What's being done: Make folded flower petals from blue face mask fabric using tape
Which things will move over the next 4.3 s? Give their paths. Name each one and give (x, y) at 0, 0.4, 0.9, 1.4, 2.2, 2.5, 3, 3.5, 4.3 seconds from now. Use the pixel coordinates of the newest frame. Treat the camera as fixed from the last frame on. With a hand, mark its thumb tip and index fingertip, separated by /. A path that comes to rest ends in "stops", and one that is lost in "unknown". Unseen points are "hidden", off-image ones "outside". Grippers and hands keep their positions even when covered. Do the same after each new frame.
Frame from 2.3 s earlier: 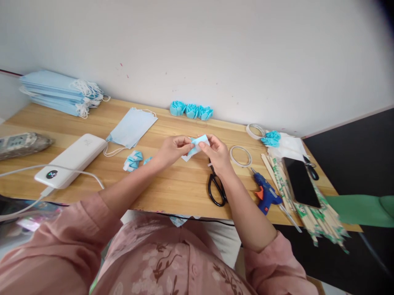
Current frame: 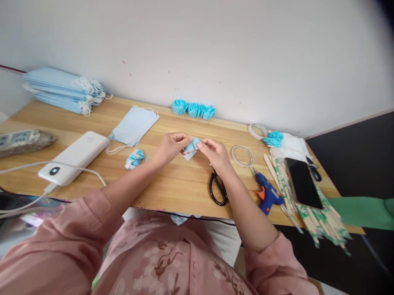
small blue mask fabric piece: (193, 145) (199, 145) (196, 135) (197, 136) (197, 137) (196, 137) (199, 143) stops
left hand: (196, 139)/(192, 145) (199, 150)/(195, 152) (197, 140)/(193, 145) (196, 139)/(194, 148) (198, 142)/(194, 150) (197, 143)/(194, 150) (197, 146)/(194, 152) (196, 137)/(192, 144) (194, 136)/(190, 146)

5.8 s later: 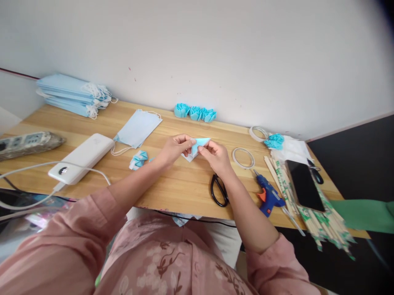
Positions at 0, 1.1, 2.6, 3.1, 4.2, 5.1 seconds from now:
right hand: (198, 148)/(200, 152) (200, 147)/(202, 152) (200, 146)/(200, 151) (212, 138)/(209, 144) (203, 143)/(207, 143) (205, 146)/(200, 145)

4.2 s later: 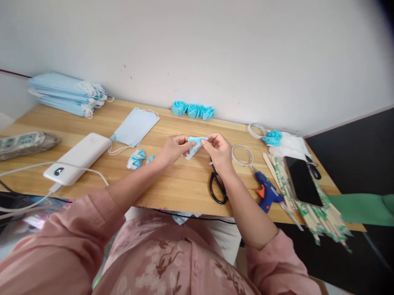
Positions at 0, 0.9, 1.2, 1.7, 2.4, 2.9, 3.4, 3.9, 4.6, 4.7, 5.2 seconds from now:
small blue mask fabric piece: (195, 143) (193, 142) (195, 142) (198, 157) (194, 161) (194, 158) (196, 141) (195, 142) (194, 143) (193, 144) (191, 141)
left hand: (199, 143)/(192, 148) (198, 140)/(193, 145) (197, 141)/(193, 146) (202, 157)/(197, 160) (195, 162)/(192, 165) (196, 160)/(193, 162) (198, 142)/(193, 148) (199, 144)/(194, 146) (199, 146)/(193, 148) (198, 144)/(193, 147) (198, 141)/(193, 145)
right hand: (201, 140)/(205, 141) (203, 144)/(198, 142) (211, 135)/(206, 132) (205, 156)/(203, 155) (202, 162)/(195, 158) (203, 159)/(202, 158) (198, 145)/(198, 145) (200, 143)/(202, 143) (202, 142)/(202, 144) (202, 142)/(200, 144) (201, 143)/(194, 142)

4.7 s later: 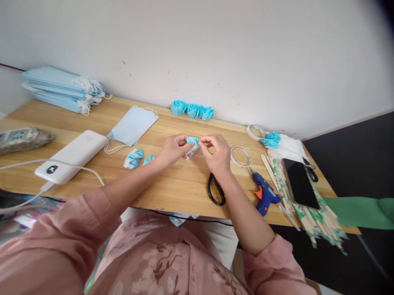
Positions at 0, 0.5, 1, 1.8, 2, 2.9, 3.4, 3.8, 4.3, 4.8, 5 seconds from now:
small blue mask fabric piece: (193, 143) (191, 141) (190, 139) (194, 144) (193, 144) (195, 141) (197, 142) (204, 137) (202, 138) (200, 140) (200, 140)
left hand: (197, 144)/(192, 147) (198, 141)/(192, 145) (198, 141)/(192, 143) (200, 150)/(195, 151) (200, 150)/(195, 152) (198, 141)/(191, 148) (198, 139)/(193, 148) (189, 143)/(195, 137) (197, 147)/(198, 150) (198, 147)/(196, 148) (197, 147)/(194, 147)
right hand: (201, 142)/(199, 144) (200, 143)/(194, 142) (201, 145)/(191, 141) (204, 138)/(200, 145) (199, 142)/(200, 145) (198, 144)/(201, 149) (199, 144)/(202, 150) (205, 141)/(207, 146) (202, 144)/(204, 149) (199, 146)/(201, 150) (200, 146)/(200, 149)

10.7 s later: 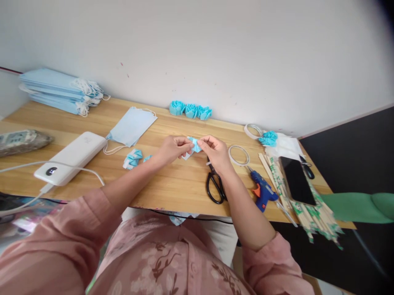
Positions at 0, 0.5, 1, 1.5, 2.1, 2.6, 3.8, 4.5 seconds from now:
right hand: (197, 141)/(198, 145) (196, 142)/(198, 148) (197, 142)/(199, 144) (196, 145)/(195, 144) (196, 145)/(195, 147) (196, 146)/(195, 147) (198, 143)/(197, 136) (193, 146)/(195, 131)

